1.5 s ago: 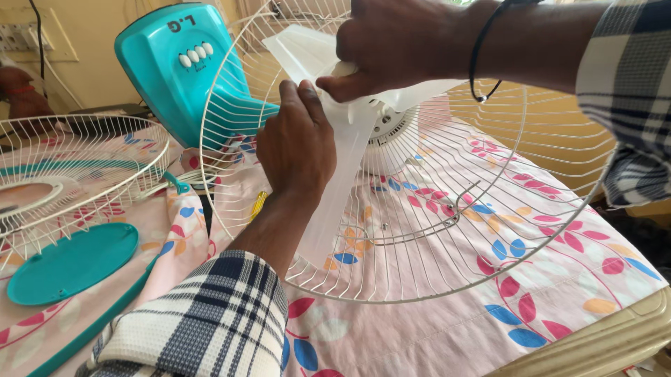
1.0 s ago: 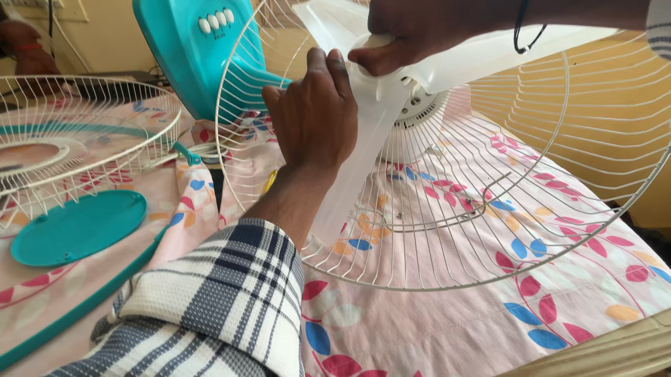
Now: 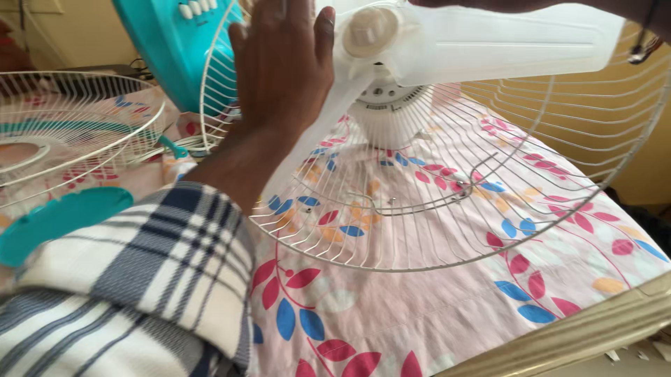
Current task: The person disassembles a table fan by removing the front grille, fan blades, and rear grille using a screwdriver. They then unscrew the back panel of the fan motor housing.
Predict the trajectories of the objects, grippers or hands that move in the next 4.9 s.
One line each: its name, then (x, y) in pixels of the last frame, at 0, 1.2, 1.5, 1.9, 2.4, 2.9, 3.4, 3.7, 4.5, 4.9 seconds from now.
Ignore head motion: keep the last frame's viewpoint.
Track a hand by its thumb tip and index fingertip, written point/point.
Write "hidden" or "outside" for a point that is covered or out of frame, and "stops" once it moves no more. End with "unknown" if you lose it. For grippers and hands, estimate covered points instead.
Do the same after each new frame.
translucent white three-blade fan propeller: (375, 42) (395, 46) (399, 53) (399, 52) (397, 48) (401, 56) (399, 62) (393, 56) (387, 61) (386, 60)
left hand: (342, 12)/outside outside/(373, 19) outside/(367, 24) (398, 5)/(363, 29) unknown
right hand: (426, 12)/(458, 20) (447, 11)/(471, 37) (440, 22)/(460, 36) (439, 23)/(457, 37) (438, 20)/(454, 29) (433, 24)/(451, 32) (432, 29)/(472, 50) (417, 44)/(451, 50) (415, 52)/(445, 68) (414, 57)/(441, 73)

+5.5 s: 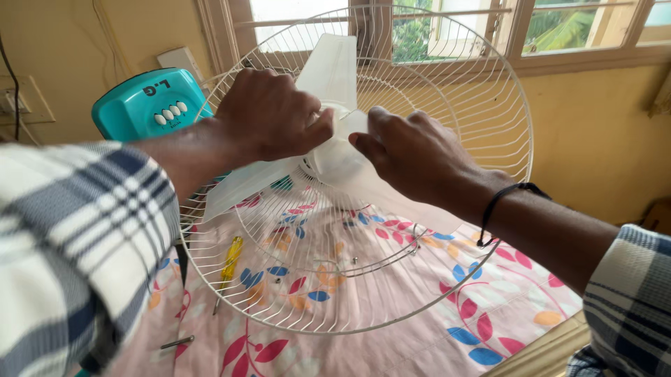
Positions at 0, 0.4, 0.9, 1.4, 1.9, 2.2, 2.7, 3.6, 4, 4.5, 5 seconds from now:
left hand: (328, 112)/(292, 127) (321, 94)/(291, 143) (319, 95)/(294, 123) (324, 108)/(296, 118) (321, 92)/(293, 143) (322, 93)/(293, 139) (328, 99)/(293, 120) (327, 90)/(295, 125) (332, 104)/(306, 110) (338, 100)/(301, 135) (335, 100)/(291, 133)
right hand: (352, 138)/(380, 145) (354, 137)/(382, 150) (354, 138)/(379, 151) (352, 136)/(378, 149) (354, 136)/(383, 150) (355, 139)/(384, 151) (355, 136)/(384, 149) (359, 134)/(389, 146) stops

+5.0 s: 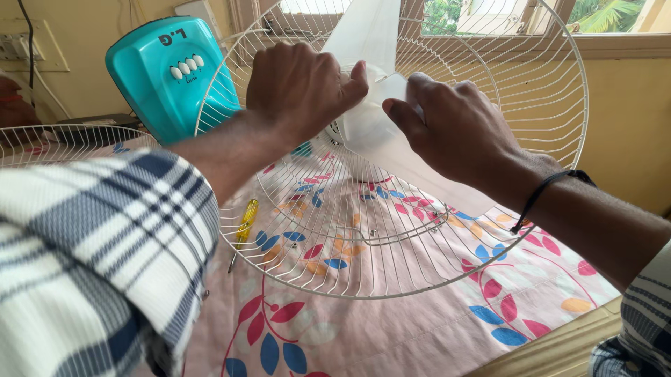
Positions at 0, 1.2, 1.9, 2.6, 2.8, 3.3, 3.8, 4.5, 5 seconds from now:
white round blade cap nut: (351, 75) hidden hidden (351, 72) (359, 78) (360, 82) (354, 89) (359, 86) (361, 86)
left hand: (362, 67)/(313, 101) (357, 53)/(321, 94) (361, 63)/(319, 93) (368, 66)/(318, 99) (368, 73)/(324, 85) (369, 88)/(338, 61) (367, 94)/(351, 56) (366, 86)/(358, 54) (367, 86)/(357, 73)
right hand: (388, 104)/(417, 118) (391, 98)/(425, 110) stops

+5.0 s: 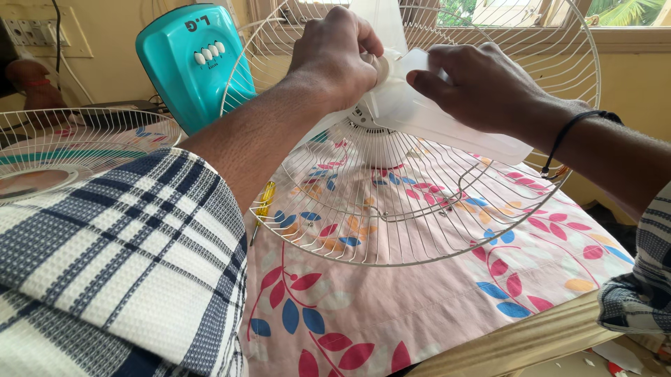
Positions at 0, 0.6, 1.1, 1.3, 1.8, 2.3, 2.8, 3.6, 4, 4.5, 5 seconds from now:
left hand: (381, 67)/(372, 54) (376, 65)/(372, 54) (387, 60)/(352, 54) (386, 65)/(362, 58) (393, 45)/(346, 48) (382, 61)/(367, 21) (378, 60)/(375, 47) (376, 64)/(366, 36) (383, 50)/(340, 54) (376, 67)/(357, 42) (380, 67)/(369, 49)

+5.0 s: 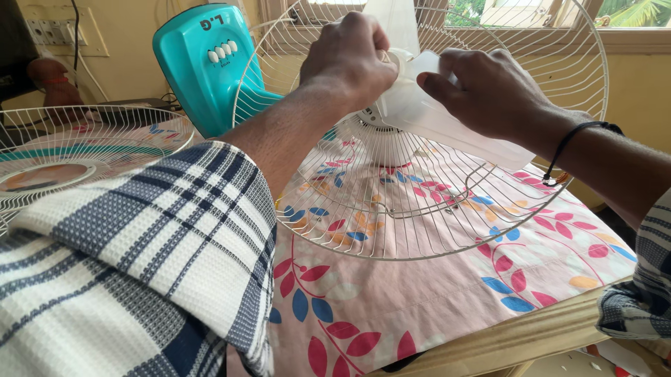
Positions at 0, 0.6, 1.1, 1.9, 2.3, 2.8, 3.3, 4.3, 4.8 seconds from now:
white round blade cap nut: (388, 63) (387, 62) (387, 64) (390, 63) (390, 65) (391, 63) (392, 59) (389, 57) (349, 209)
left hand: (390, 66)/(379, 48) (390, 66)/(380, 49) (393, 60)/(374, 54) (394, 58)/(373, 49) (393, 40)/(361, 41) (394, 50)/(369, 26) (396, 56)/(377, 45) (401, 59)/(380, 20) (376, 86)/(372, 67)

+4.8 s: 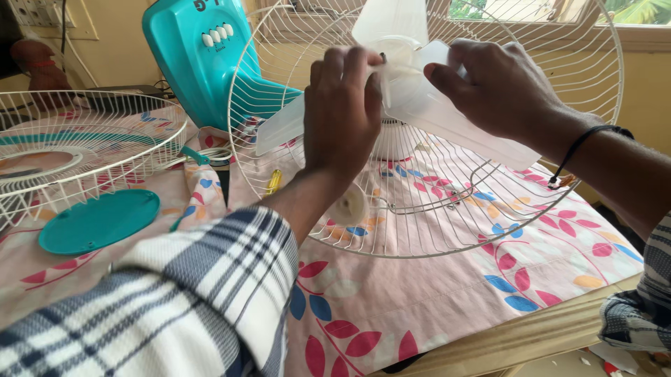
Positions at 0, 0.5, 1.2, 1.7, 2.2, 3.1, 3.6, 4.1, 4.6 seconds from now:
white round blade cap nut: (348, 204) (348, 204) (335, 195) (188, 190) (211, 196) hidden hidden hidden hidden
left hand: (377, 76)/(375, 56) (344, 93)/(338, 83) (334, 192)/(327, 185) (176, 190)/(170, 176) (189, 191)/(196, 185) (370, 56)/(353, 27) (369, 44)/(357, 52) (371, 41)/(374, 62) (378, 42)/(380, 58)
right hand: (426, 71)/(455, 81) (430, 72)/(453, 79) (432, 76)/(456, 87) (430, 77)/(453, 88) (433, 78)/(456, 90) (437, 92)/(448, 112) (448, 91)/(447, 119) (452, 90)/(453, 122) (455, 91)/(457, 124)

